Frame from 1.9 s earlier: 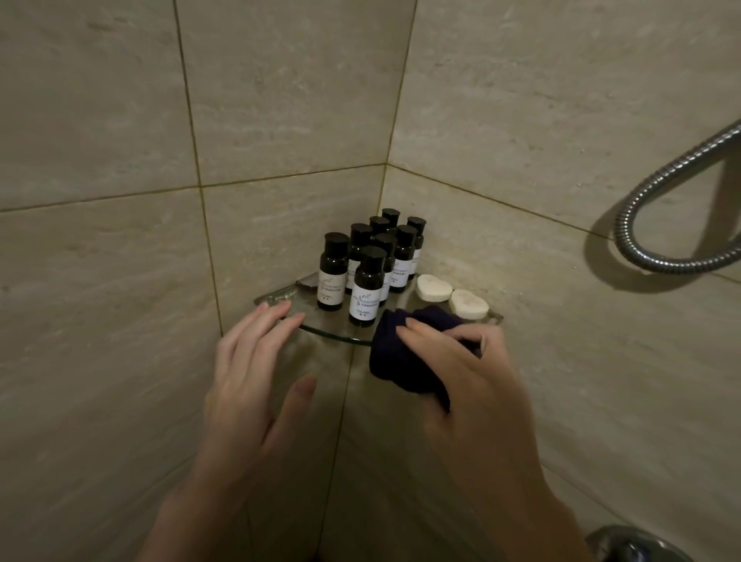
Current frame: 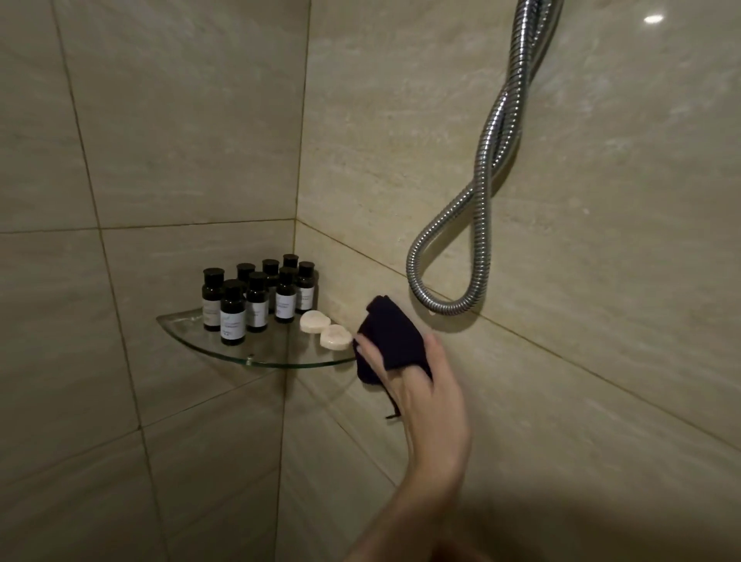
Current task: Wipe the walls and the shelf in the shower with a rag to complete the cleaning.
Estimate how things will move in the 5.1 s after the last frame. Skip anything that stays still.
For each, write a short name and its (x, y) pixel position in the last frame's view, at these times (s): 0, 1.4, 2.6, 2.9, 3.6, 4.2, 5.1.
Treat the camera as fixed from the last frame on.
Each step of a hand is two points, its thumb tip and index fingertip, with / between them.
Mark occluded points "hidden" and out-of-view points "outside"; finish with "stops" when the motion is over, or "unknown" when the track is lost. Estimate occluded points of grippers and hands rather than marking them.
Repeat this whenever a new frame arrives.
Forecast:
dark purple rag: hidden (385, 552) (374, 513) (285, 403) outside outside (465, 484)

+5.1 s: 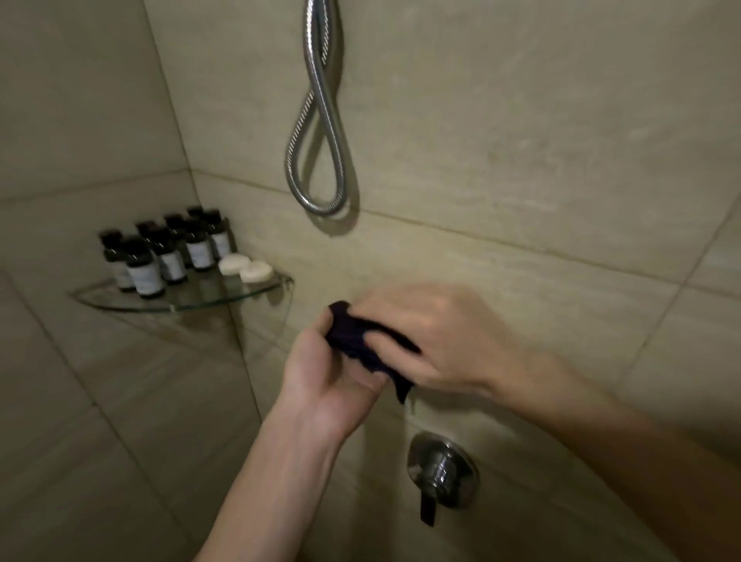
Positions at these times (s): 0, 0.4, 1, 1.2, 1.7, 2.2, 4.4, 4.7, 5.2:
dark purple rag: (368, 344) (329, 247) outside outside (381, 241) (246, 242) outside outside outside
twisted metal shower hose: (320, 93) (320, 93) (320, 93) (320, 93) outside outside outside stops
left hand: (338, 308)/(364, 309) (269, 120)/(346, 190) (125, 16)/(161, 58) (276, 37)/(283, 53) (310, 42)/(307, 42) (264, 42)/(269, 40) outside outside outside
right hand: (365, 325)/(351, 300) (298, 266)/(327, 210) outside outside (384, 246)/(358, 219) (282, 208)/(243, 192) outside outside outside

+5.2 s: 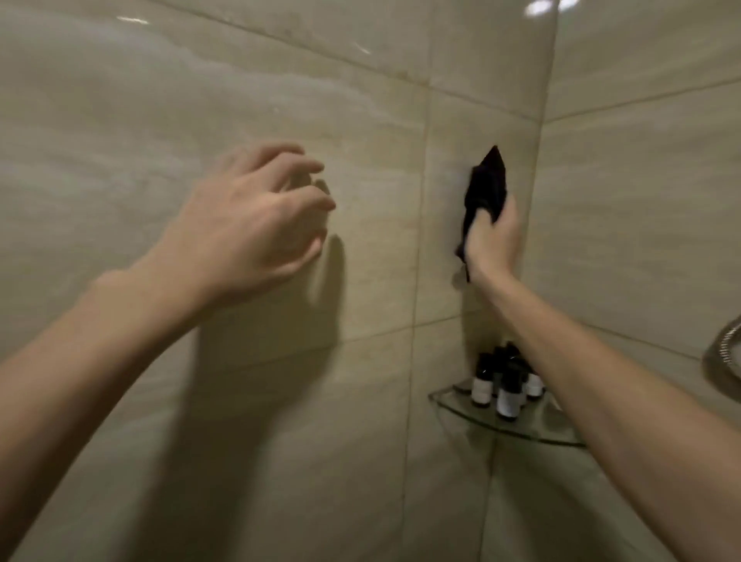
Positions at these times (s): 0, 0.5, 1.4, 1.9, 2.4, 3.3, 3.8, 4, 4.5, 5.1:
dark purple rag: (483, 203) (193, 497) outside (290, 480) (404, 531) outside outside outside outside (522, 506)
left hand: (324, 235)/(320, 208) (138, 361)/(163, 301) outside outside/(96, 558) (363, 538)/(368, 512) (426, 561)/(435, 536) (436, 554)/(457, 526) (429, 542)/(463, 519) (434, 551)/(459, 524) (463, 545)/(478, 523)
right hand: (485, 212)/(501, 184) (196, 515)/(146, 506) outside (258, 488)/(303, 461) (393, 513)/(414, 521) outside outside outside outside (529, 517)/(517, 498)

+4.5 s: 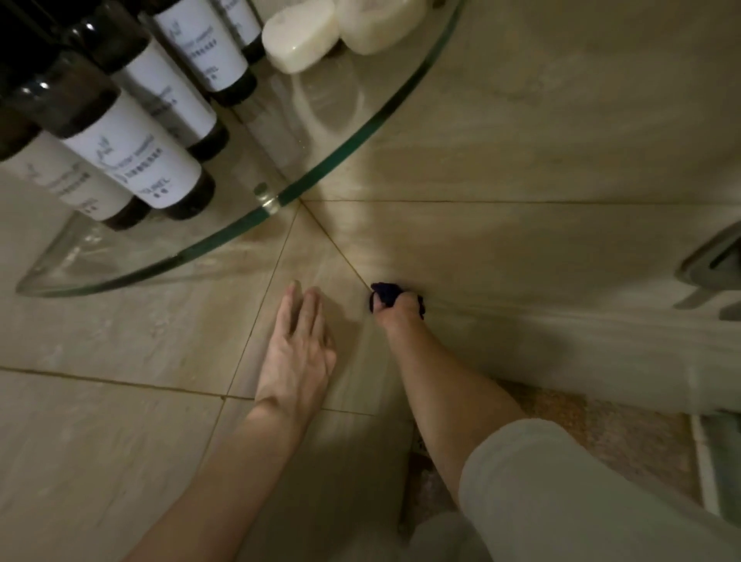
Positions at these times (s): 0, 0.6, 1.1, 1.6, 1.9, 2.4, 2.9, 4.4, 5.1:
dark purple rag: (394, 298) (371, 249) (376, 256) (204, 241) (264, 160) (464, 139) (295, 233) hidden hidden
left hand: (321, 361)/(329, 312) (334, 357)/(338, 312) (304, 466)/(307, 400) (69, 557)/outside (148, 396)/(18, 284) (125, 408)/(32, 277) (174, 380)/(65, 267) unknown
right hand: (404, 294)/(400, 296) (384, 255)/(362, 245) (402, 239)/(359, 228) (321, 163)/(185, 167) (329, 46)/(191, 47) (524, 143)/(457, 122) (274, 240)/(293, 208) unknown

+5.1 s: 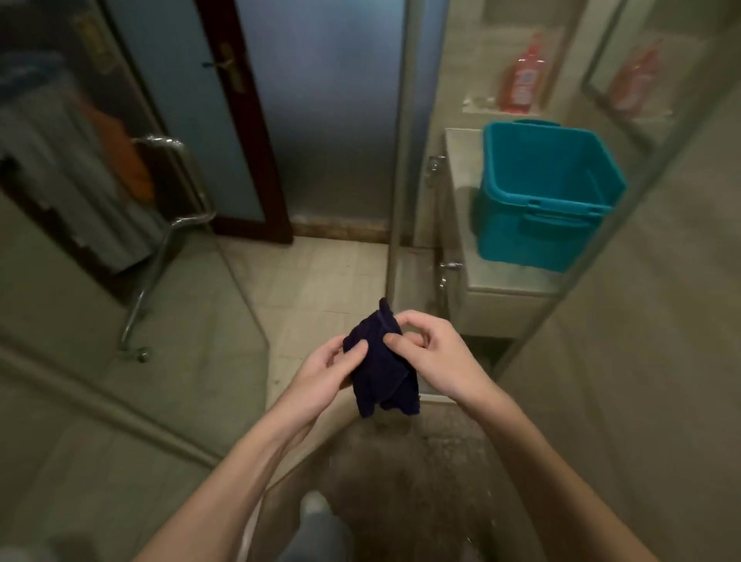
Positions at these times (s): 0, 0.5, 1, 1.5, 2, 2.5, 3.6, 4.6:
dark purple rag: (381, 362) (270, 232) (272, 168) (327, 117) (410, 118) (462, 103) (487, 119) (464, 155)
left hand: (366, 346)/(374, 336) (250, 240)/(260, 234) (253, 160)/(259, 170) (319, 111)/(322, 122) (408, 113)/(409, 113) (448, 113)/(452, 116) (494, 104)/(488, 119) (464, 149)/(468, 152)
right hand: (388, 333)/(380, 334) (286, 200)/(282, 211) (284, 138)/(283, 148) (329, 90)/(337, 103) (426, 98)/(426, 111) (479, 86)/(477, 90) (490, 119)/(497, 122) (460, 159)/(468, 161)

